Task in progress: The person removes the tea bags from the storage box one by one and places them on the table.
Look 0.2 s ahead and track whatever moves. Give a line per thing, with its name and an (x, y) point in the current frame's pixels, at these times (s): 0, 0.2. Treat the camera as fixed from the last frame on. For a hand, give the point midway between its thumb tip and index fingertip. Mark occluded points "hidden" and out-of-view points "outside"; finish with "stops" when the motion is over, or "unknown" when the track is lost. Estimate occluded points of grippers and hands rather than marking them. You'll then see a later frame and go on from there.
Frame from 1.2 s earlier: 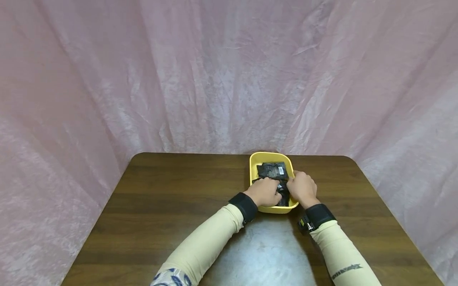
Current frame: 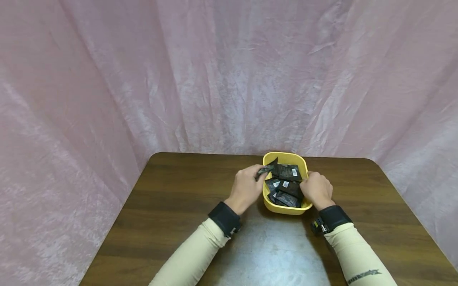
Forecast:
black tea bag packet: (268, 168) (226, 164)
left hand: (263, 170) (225, 166)

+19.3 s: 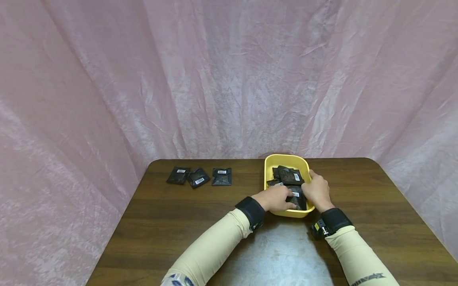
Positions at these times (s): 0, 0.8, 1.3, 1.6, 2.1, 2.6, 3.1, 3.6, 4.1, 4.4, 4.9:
black tea bag packet: (296, 198) (297, 197) (297, 194) (297, 194) (296, 195) (297, 195) (297, 194) (284, 191) (267, 170) (254, 170) (254, 178)
left hand: (293, 201) (291, 200) (292, 197) (293, 196) (296, 199) (294, 200) (297, 197) (288, 191) (266, 169) (254, 168) (251, 177)

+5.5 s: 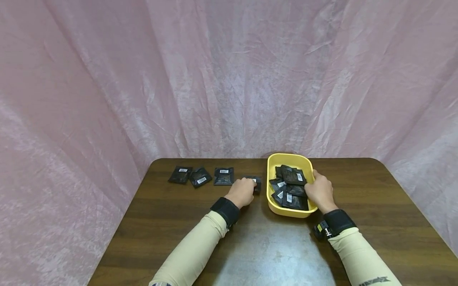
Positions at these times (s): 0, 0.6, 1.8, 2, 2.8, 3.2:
black tea bag packet: (253, 184) (253, 179) (251, 178) (251, 178) (252, 178) (247, 175)

